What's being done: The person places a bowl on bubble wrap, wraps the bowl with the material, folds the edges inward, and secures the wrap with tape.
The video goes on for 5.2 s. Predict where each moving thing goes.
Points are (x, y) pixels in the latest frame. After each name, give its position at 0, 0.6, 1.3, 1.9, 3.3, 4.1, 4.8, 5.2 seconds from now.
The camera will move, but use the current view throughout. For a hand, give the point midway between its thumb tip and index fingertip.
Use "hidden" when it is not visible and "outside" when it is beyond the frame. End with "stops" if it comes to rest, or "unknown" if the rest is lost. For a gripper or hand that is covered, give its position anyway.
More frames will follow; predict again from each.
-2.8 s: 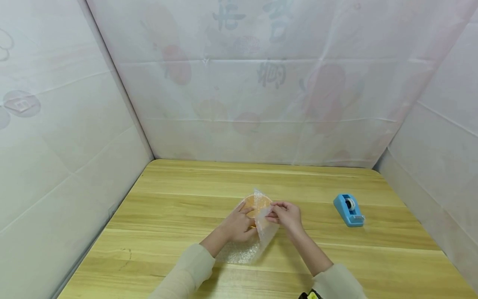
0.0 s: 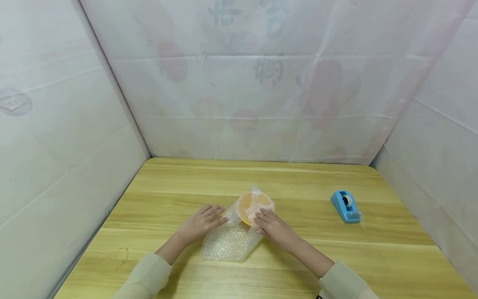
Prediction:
clear bubble wrap sheet: (240, 231) (243, 229) (249, 226) (252, 225) (256, 218) stops
left hand: (222, 224) (223, 224) (238, 219) (242, 213) (252, 209) (262, 220) (264, 223) (266, 222)
right hand: (260, 228) (260, 228) (260, 229) (258, 229) (259, 231) (264, 229) (271, 226) (272, 226)

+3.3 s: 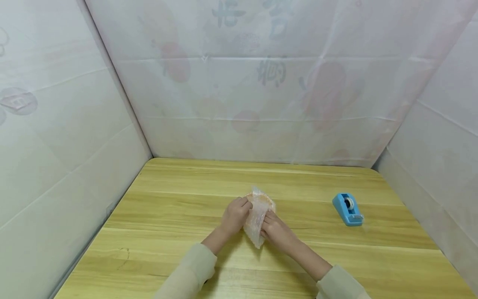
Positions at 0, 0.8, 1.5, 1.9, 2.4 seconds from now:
left hand: (253, 210) (263, 222) (266, 225) stops
right hand: (260, 232) (266, 231) (272, 228) (273, 228) (292, 222)

